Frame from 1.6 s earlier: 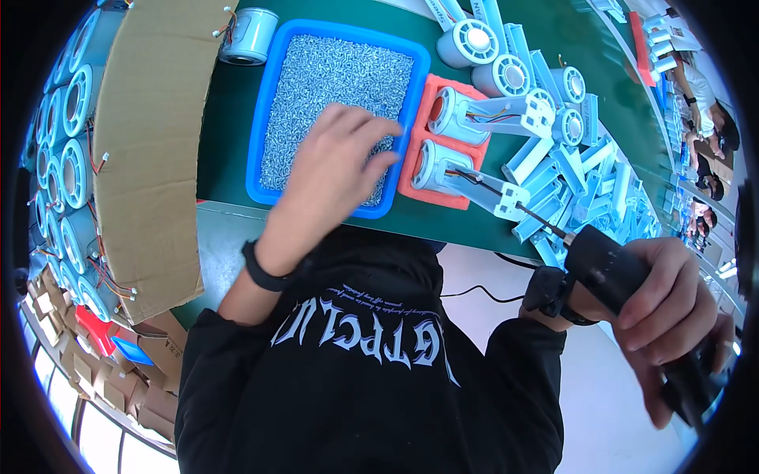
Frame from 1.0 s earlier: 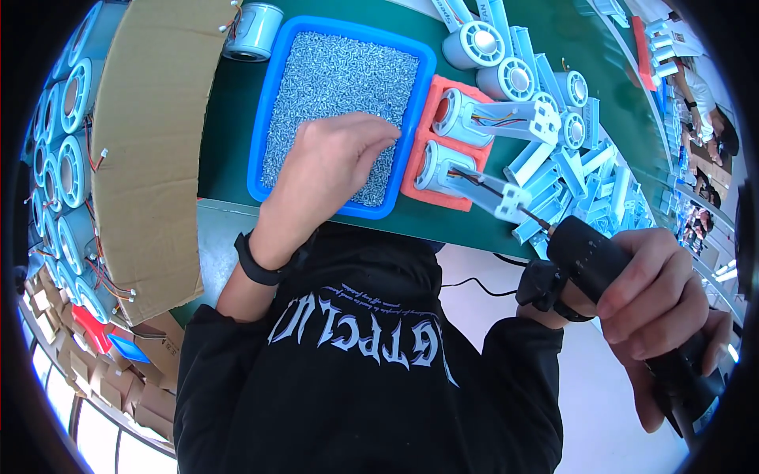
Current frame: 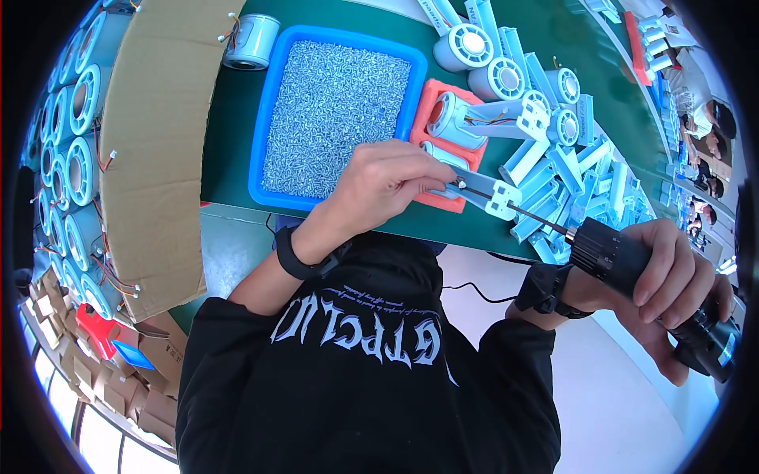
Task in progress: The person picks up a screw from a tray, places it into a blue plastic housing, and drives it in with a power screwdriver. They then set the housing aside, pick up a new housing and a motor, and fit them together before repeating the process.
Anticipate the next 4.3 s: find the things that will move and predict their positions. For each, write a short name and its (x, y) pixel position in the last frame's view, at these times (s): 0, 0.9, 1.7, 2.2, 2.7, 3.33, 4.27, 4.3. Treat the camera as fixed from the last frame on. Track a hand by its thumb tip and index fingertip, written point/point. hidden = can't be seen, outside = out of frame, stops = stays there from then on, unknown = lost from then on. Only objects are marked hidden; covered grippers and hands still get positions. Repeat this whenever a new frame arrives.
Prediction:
black power screwdriver: (640, 275) (640, 278) (613, 293) (613, 296) (605, 291) (694, 331) (668, 268) (667, 266)
left hand: (435, 180)/(444, 173) (434, 181)/(452, 174) (433, 194)/(456, 164) (434, 196)/(458, 167) (435, 195)/(456, 169) (439, 202)/(462, 165) (363, 146)/(368, 136) (361, 143)/(365, 134)
right hand: (664, 388)/(714, 317) (670, 392)/(710, 323) (634, 422)/(698, 357) (634, 408)/(702, 363) (628, 420)/(680, 362) unknown

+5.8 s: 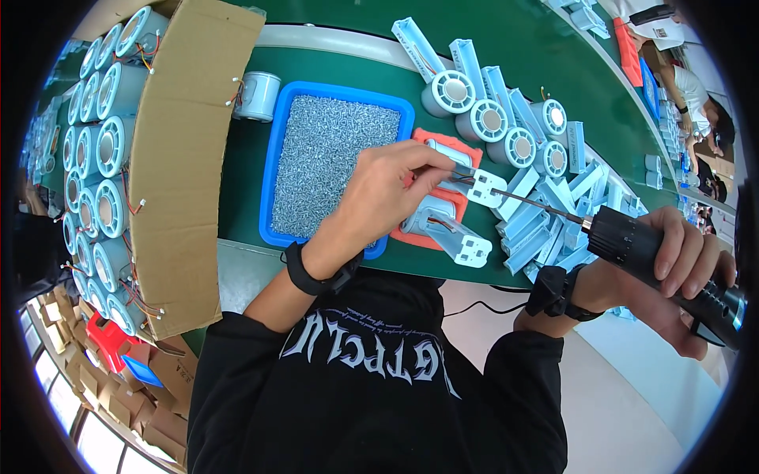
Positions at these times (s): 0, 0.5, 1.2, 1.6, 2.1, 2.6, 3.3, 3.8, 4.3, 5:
black power screwdriver: (652, 258) (650, 254) (649, 267) (652, 264) (647, 261) (638, 256) (616, 264) (610, 261) (609, 258) (650, 265)
left hand: (439, 172)/(443, 161) (434, 171)/(438, 159) (440, 177)/(449, 164) (443, 180)/(452, 167) (446, 185)/(456, 170) (449, 186)/(457, 148) (441, 175)/(450, 163) (441, 173)/(448, 160) (440, 178)/(445, 164) (445, 173)/(453, 159)
right hand: (689, 365)/(721, 284) (685, 370)/(718, 281) (681, 387)/(719, 302) (682, 382)/(716, 298) (683, 371)/(719, 289) (673, 363)/(709, 281) (631, 411)/(703, 312) (623, 423)/(701, 311) (630, 405)/(697, 301) (681, 373)/(724, 297)

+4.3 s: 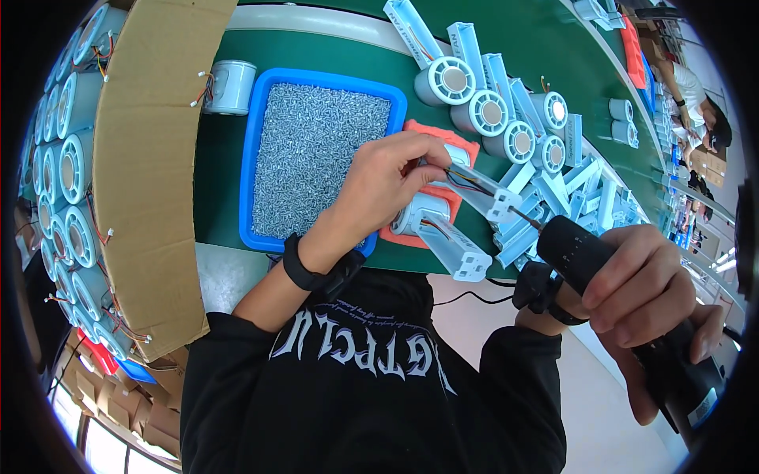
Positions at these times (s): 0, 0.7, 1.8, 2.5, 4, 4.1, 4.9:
black power screwdriver: (614, 290) (648, 286) (648, 293) (630, 296) (629, 250) (632, 246) (652, 272)
left hand: (435, 176)/(441, 161) (441, 172)/(450, 159) (445, 182)/(450, 169) (391, 181)/(390, 160) (433, 169)/(444, 147) (433, 169)/(443, 148) (433, 179)/(453, 171)
right hand: (617, 424)/(691, 358) (667, 391)/(714, 330) (667, 392)/(710, 334) (635, 420)/(704, 347) (648, 394)/(713, 287) (649, 392)/(712, 286) (678, 377)/(715, 311)

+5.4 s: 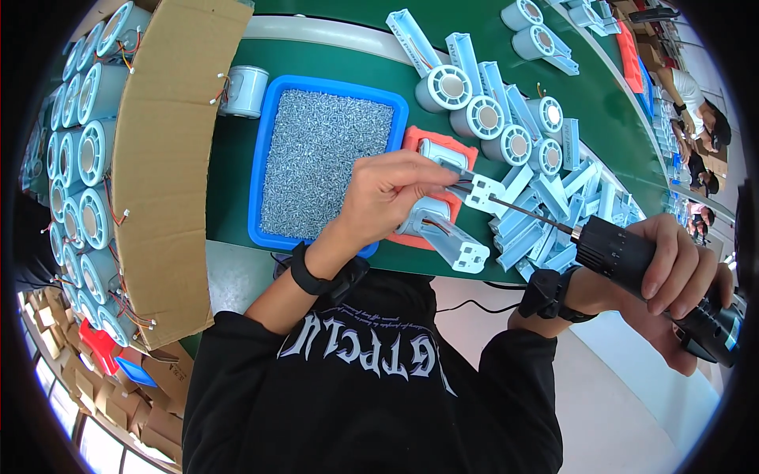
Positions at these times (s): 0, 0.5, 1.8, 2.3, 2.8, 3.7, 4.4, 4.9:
black power screwdriver: (640, 268) (613, 276) (670, 321) (467, 205) (452, 193) (435, 225) (465, 201) (468, 200)
blue fan housing with motor: (441, 230) (441, 230) (441, 230) (445, 209) hidden hidden hidden hidden
left hand: (434, 183)/(449, 176) (365, 198)/(367, 184) (429, 190)/(442, 157) (428, 226)/(443, 184) unknown
right hand: (678, 378)/(713, 305) (635, 415)/(704, 316) unknown

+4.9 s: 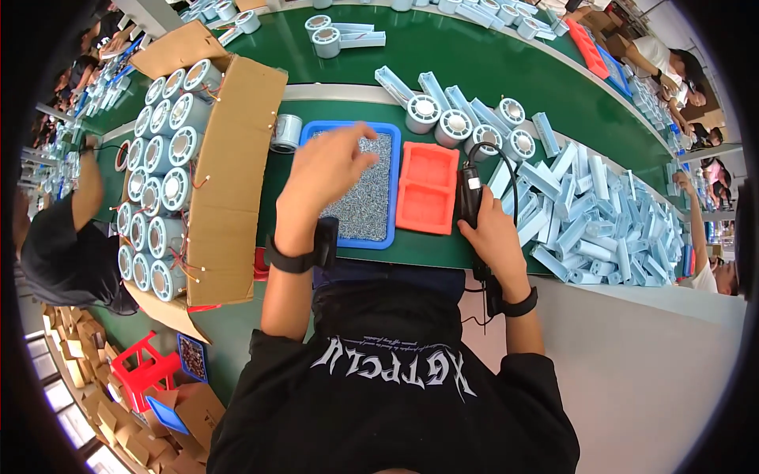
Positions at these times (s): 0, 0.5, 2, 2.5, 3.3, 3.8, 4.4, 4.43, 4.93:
black power screwdriver: (471, 204) (466, 204) (468, 186) (468, 186) (468, 186) (468, 186) (467, 205) (468, 206) (684, 261)
blue fan housing with motor: (409, 100) (411, 99) (397, 96) (434, 146) (445, 155) (443, 162) (438, 168) stops
blue fan housing with motor: (505, 132) (505, 132) (490, 182) (433, 205) (427, 223) (433, 211) stops
left hand: (367, 162)/(362, 138) (410, 110)/(402, 90) (416, 120)/(406, 89) (412, 178)/(421, 143) (431, 173)/(433, 149) (433, 182)/(438, 155) (361, 216)/(361, 204) (361, 220)/(361, 209) (376, 196)/(377, 192)
right hand: (465, 221)/(489, 186) (461, 226)/(483, 188) (470, 210)/(485, 161) (418, 234)/(430, 195) (416, 233)/(428, 199) (425, 233)/(436, 203) (464, 229)/(479, 200) (464, 229)/(479, 199) unknown

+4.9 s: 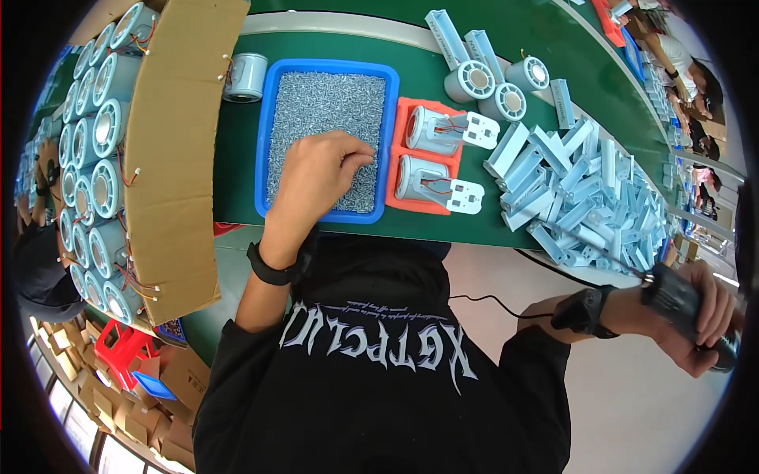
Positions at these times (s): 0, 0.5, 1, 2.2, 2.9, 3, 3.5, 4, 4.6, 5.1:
black power screwdriver: (685, 308) (650, 273) (645, 259) (630, 254) (617, 245) (609, 261) (586, 254) (587, 261) (581, 257) (639, 253)
left hand: (362, 157)/(364, 152) (427, 189)/(432, 180) (431, 194)/(434, 186) (423, 194)/(431, 186) (425, 187)/(423, 167) (392, 174)/(391, 154) (359, 168)/(360, 165) (393, 171)/(398, 163) (419, 194)/(425, 188) (417, 187)/(427, 180)

